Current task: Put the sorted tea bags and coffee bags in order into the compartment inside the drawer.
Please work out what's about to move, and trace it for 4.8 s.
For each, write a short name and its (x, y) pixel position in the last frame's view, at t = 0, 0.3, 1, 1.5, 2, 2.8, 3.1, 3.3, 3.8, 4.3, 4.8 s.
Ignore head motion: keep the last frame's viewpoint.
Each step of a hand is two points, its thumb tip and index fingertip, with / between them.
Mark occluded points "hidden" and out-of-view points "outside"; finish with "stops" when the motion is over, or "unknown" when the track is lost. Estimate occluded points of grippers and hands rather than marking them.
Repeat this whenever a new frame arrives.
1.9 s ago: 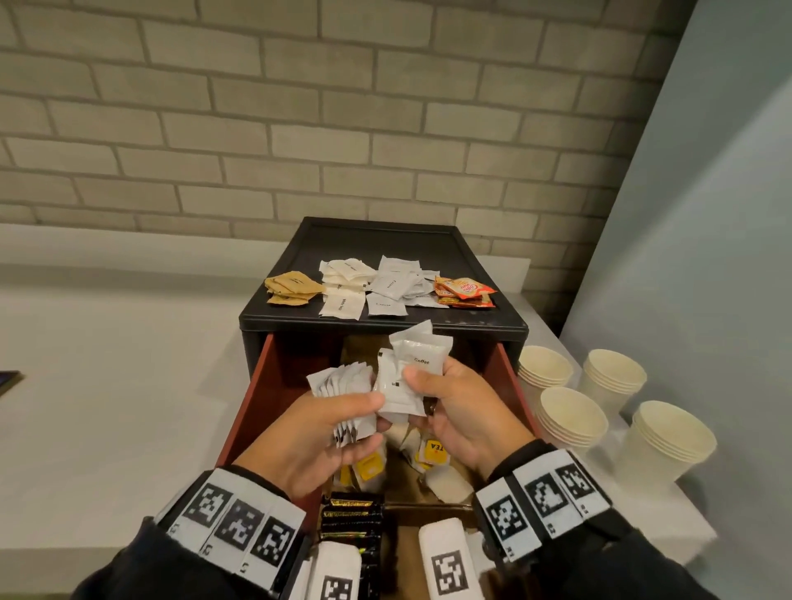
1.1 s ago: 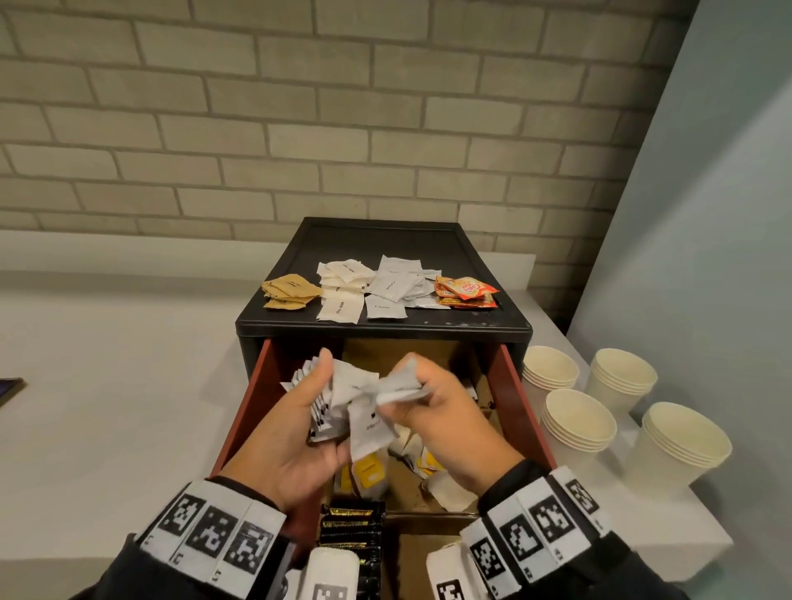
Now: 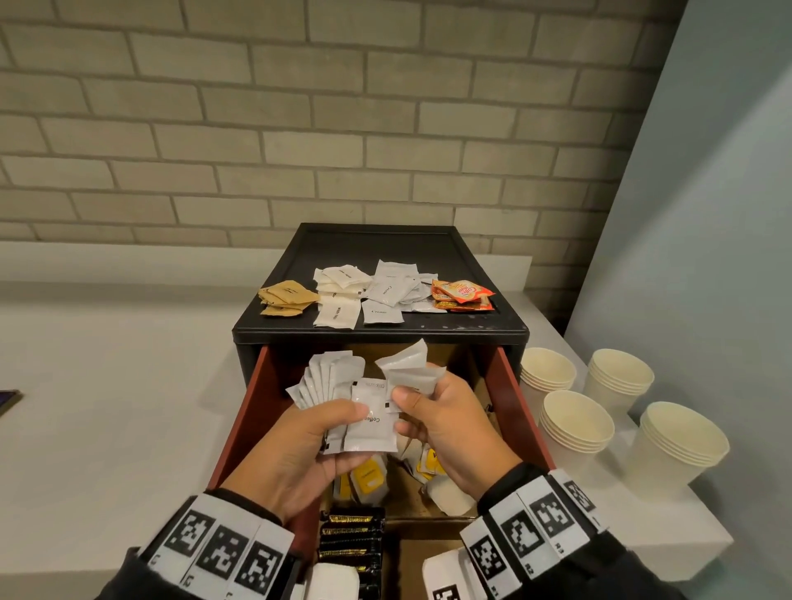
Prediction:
large bunch of white coffee sachets: (334, 391) (323, 391) (309, 382) (322, 383) (311, 380) (348, 383) (367, 398) (387, 424) (434, 475) (532, 489) (517, 519)
few white coffee sachets: (406, 374) (407, 370) (394, 387) (388, 397) (380, 405) hidden hidden hidden hidden hidden hidden
left hand: (368, 416)/(374, 381) (352, 380)/(364, 381) (349, 390)/(352, 374) (360, 418)/(376, 376) (353, 407)/(365, 372) (396, 434)/(384, 367) (398, 461)/(426, 403) (421, 505)/(456, 434) (473, 537)/(500, 495) (567, 565)/(591, 496) (524, 573)/(537, 529)
right hand: (392, 388)/(387, 368) (389, 382)/(385, 365) (382, 408)/(373, 389) (378, 413)/(364, 385) (383, 414)/(373, 387) (364, 424)/(376, 366) (394, 476)/(377, 302) (411, 499)/(335, 358) (445, 519)/(376, 391) (510, 546)/(478, 458) (505, 590)/(489, 481)

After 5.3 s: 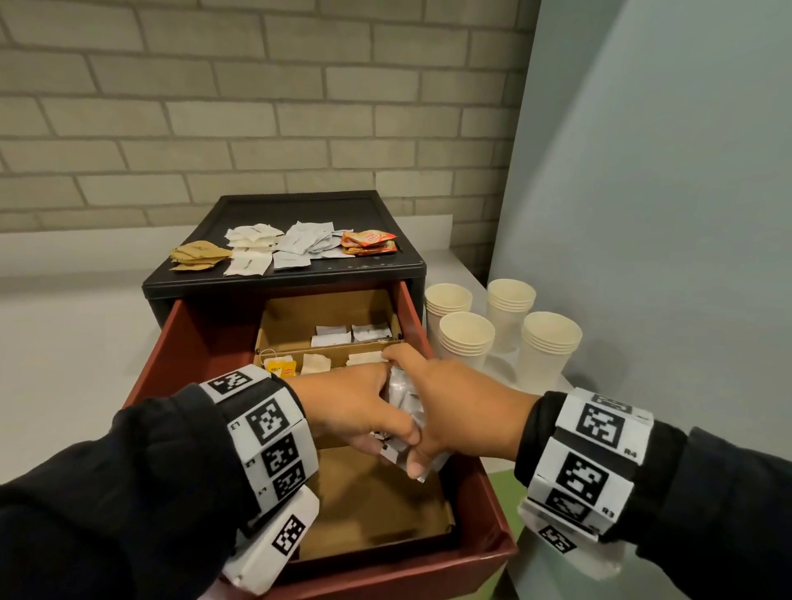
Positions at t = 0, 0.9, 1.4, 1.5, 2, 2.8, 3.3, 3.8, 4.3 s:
large bunch of white coffee sachets: (405, 414) (409, 443) (414, 469) (412, 476) (421, 485) (411, 473) stops
left hand: (418, 437)/(424, 416) (403, 460)/(406, 435) (406, 470)/(410, 437) (404, 474)/(409, 420) (422, 514)/(416, 441) (419, 510)/(406, 431) (424, 488)/(397, 388) (369, 506)/(366, 496) (375, 498)/(381, 489)
right hand: (406, 471)/(379, 360) (407, 441)/(386, 383) (446, 427)/(431, 364) (447, 427)/(432, 371) (448, 428)/(429, 366) (446, 430)/(433, 359) stops

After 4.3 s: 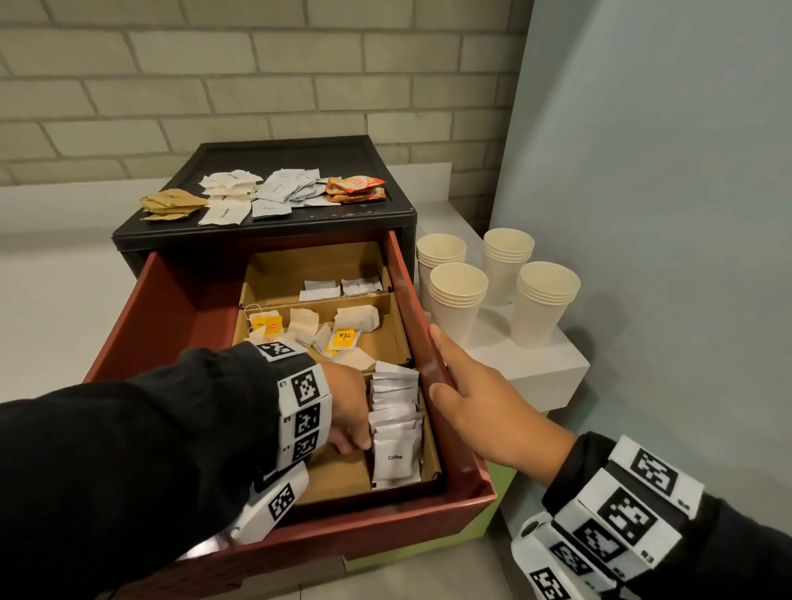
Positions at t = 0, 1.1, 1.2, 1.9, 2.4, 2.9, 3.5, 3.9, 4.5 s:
small bunch of white coffee sachets: (340, 289) (340, 289) (340, 289) (340, 289) (340, 289) (340, 289) (340, 289) (335, 295) (327, 302)
left hand: (361, 446)/(369, 438) (399, 453)/(368, 473) (401, 450)/(371, 476) (391, 465)/(370, 456) (408, 444)/(359, 464) (380, 403)/(350, 406) (303, 267)/(301, 275) (310, 272)/(309, 280) (328, 275)/(333, 282)
right hand: (432, 379)/(420, 312) (431, 380)/(427, 316) (431, 381)/(426, 315) (430, 380)/(423, 314) (431, 378)/(423, 310) (430, 342)/(417, 316) (312, 253)/(317, 260) (330, 295)/(335, 292) (288, 298)/(316, 300)

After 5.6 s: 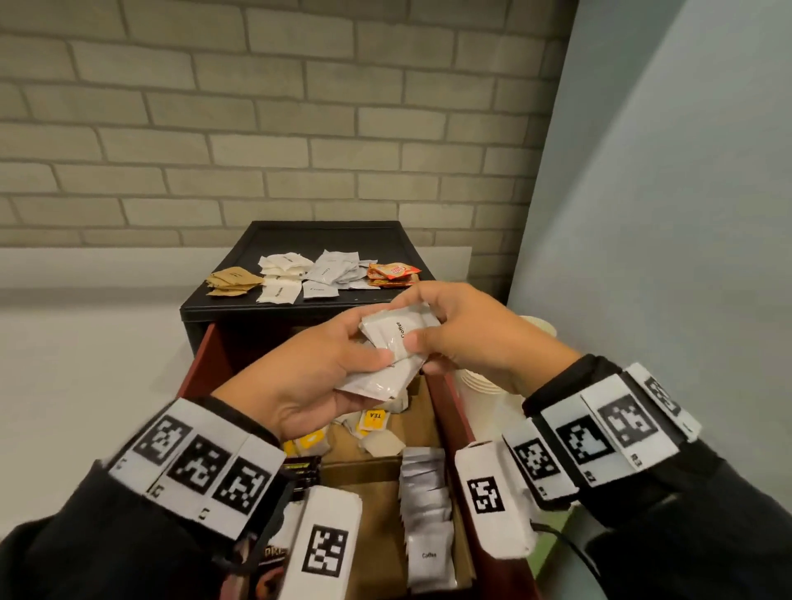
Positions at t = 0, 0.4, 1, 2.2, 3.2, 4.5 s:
small bunch of white coffee sachets: (392, 351) (401, 353) (367, 354) (420, 346) (387, 346) (377, 336)
left hand: (394, 358)/(407, 312) (391, 353)/(404, 335) (345, 342)/(357, 360) (405, 351)/(400, 372) (366, 350)/(371, 297) (372, 319)/(394, 320)
right hand: (401, 342)/(381, 314) (410, 334)/(415, 329) (418, 341)/(433, 313) (450, 314)/(452, 304) (414, 335)/(397, 329) (384, 322)/(369, 312)

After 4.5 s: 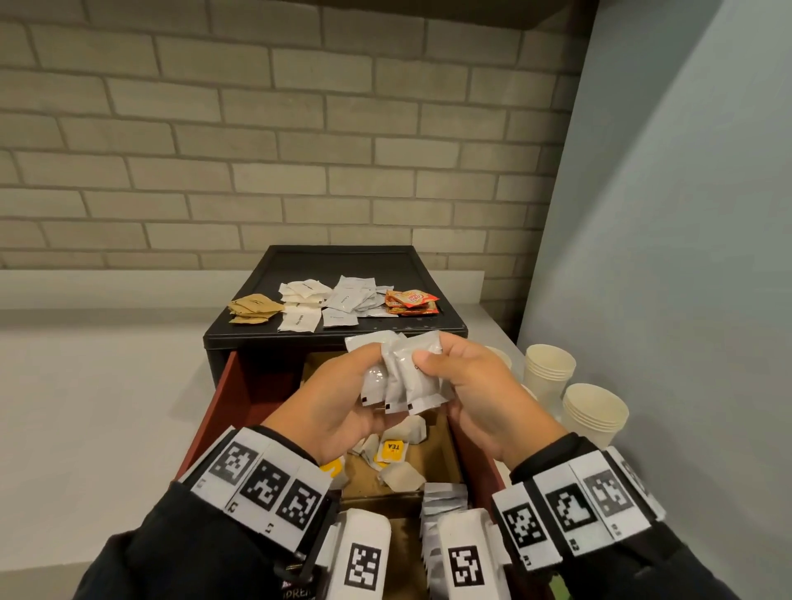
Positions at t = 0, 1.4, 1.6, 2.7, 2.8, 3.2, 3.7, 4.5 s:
large bunch of white coffee sachets: (437, 520) (437, 520) (437, 520) (437, 520) (451, 536) (495, 588) (496, 591) (472, 569)
small bunch of white coffee sachets: (401, 370) (393, 381) (395, 389) (470, 564) (471, 588) (465, 593) (462, 594) (459, 588)
left hand: (396, 352)/(417, 353) (425, 407)/(438, 398) (431, 400)/(442, 394) (460, 583)/(452, 555) outside/(455, 569) (458, 589)/(445, 555) outside/(430, 539) outside/(418, 597)
right hand: (409, 356)/(395, 347) (393, 421)/(375, 313) (396, 410)/(376, 366) (496, 498)/(480, 464) (497, 516)/(484, 491) (500, 520)/(473, 479) (500, 520)/(467, 480) (500, 522)/(468, 497)

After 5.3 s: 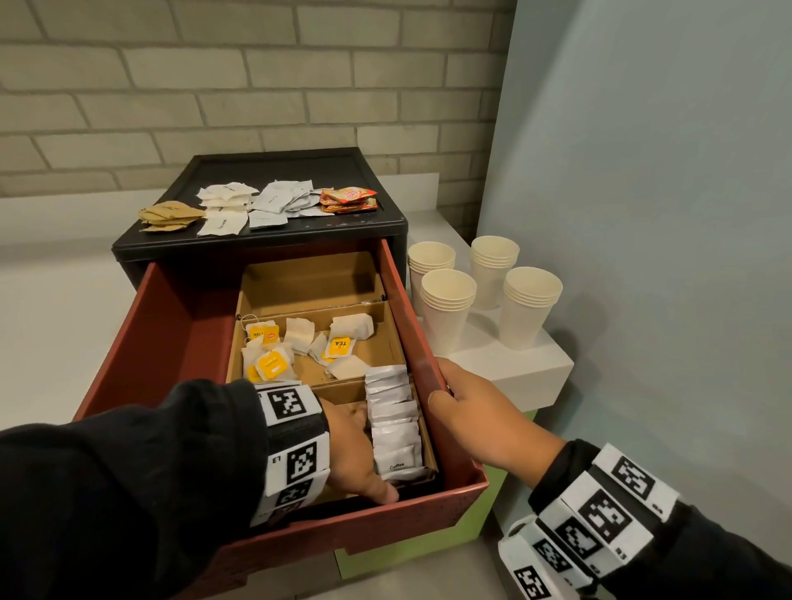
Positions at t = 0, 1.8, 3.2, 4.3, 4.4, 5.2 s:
large bunch of white coffee sachets: (394, 423) (395, 465) hidden hidden hidden hidden
tea bag with yellow tag: (339, 348) hidden hidden (302, 374) (300, 372) (303, 358)
left hand: (394, 496)/(392, 429) (260, 346)/(269, 348) (247, 327)/(246, 321) (274, 370)/(264, 367) (272, 372)/(259, 364) (252, 350)/(266, 340)
right hand: (429, 388)/(405, 375) (276, 345)/(276, 346) (286, 363)/(289, 363) (292, 351)/(283, 335) (279, 363)/(281, 345) (296, 341)/(294, 340)

